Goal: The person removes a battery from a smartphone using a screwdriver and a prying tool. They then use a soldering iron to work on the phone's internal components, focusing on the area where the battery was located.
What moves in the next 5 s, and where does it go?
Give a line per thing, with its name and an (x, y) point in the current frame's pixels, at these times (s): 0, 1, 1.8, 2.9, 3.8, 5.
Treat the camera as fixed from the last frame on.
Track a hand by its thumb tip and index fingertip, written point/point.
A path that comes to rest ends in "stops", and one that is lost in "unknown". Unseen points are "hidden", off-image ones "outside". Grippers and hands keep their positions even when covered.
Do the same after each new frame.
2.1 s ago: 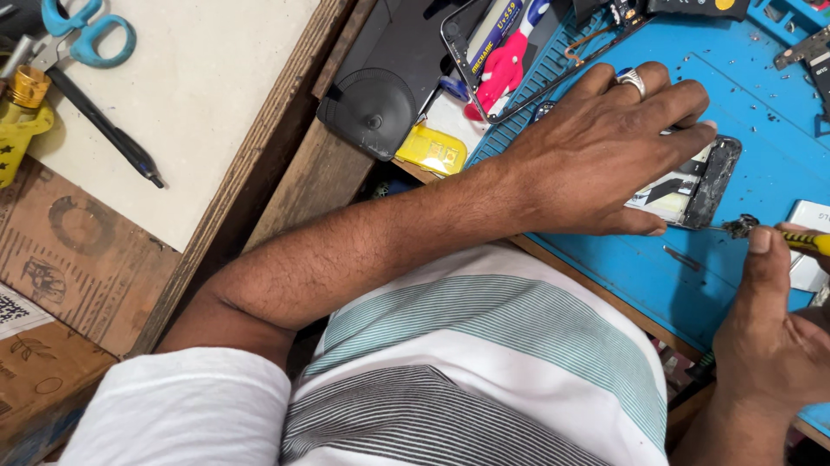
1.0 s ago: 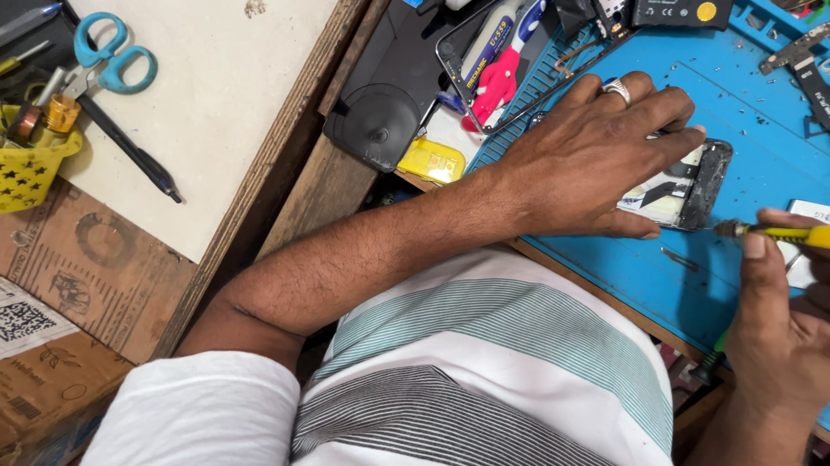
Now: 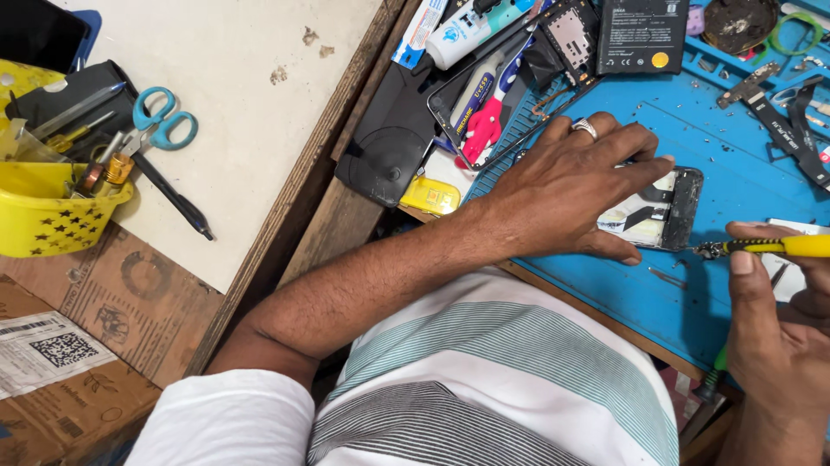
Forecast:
right hand: (741, 272)/(748, 260) (758, 261)/(761, 251) (763, 274)/(764, 264) (773, 276)/(771, 267) (745, 279)/(756, 275) (764, 271)/(769, 265)

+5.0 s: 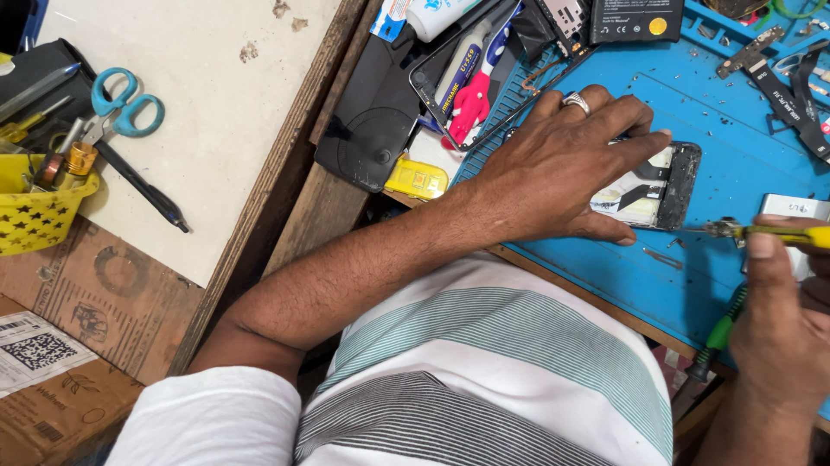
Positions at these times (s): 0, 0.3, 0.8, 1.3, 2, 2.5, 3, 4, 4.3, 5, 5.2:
yellow and black screwdriver: (778, 233) (783, 229) (799, 231) (804, 232) (771, 225) (770, 222) (771, 226) (768, 235) (762, 233) (752, 239) (755, 238)
left hand: (619, 250)/(663, 139) (638, 255)/(685, 167) (671, 235)/(666, 229) (667, 225)/(680, 203) (651, 241)/(663, 213) stops
right hand: (759, 247)/(764, 241) (795, 250)/(771, 233) (817, 253)/(797, 245) (816, 251)/(796, 243) (752, 244)/(759, 241) (748, 237)/(758, 234) (753, 239)/(758, 243) (744, 253)/(750, 240) (742, 250)/(745, 237) (728, 256)/(735, 245) (727, 252)/(738, 244)

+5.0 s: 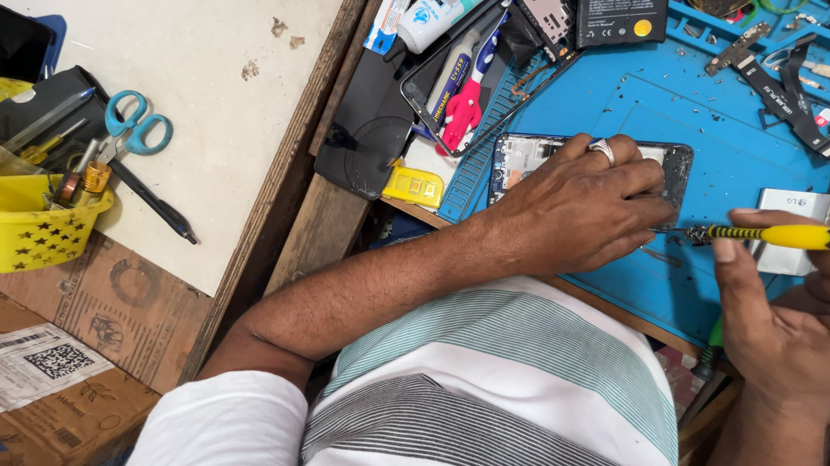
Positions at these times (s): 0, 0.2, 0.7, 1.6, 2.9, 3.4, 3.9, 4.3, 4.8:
yellow and black screwdriver: (755, 234) (757, 234) (768, 221) (775, 221) (800, 221) (770, 218) (761, 215) (771, 205) (795, 203)
left hand: (645, 241)/(661, 216) (649, 240)/(663, 215) (649, 239)/(661, 217) (643, 241)/(655, 225) (666, 231)/(656, 213) (621, 240)/(652, 219) (626, 246)/(655, 219) (642, 249)/(668, 220) (646, 241)/(667, 221)
right hand: (731, 252)/(738, 241) (729, 249)/(741, 240) (746, 233)/(756, 224) (791, 230)/(787, 215) (804, 235)/(806, 212) (758, 227)/(763, 212) (743, 229)/(752, 219) (773, 220)/(784, 212) (780, 218)/(790, 208)

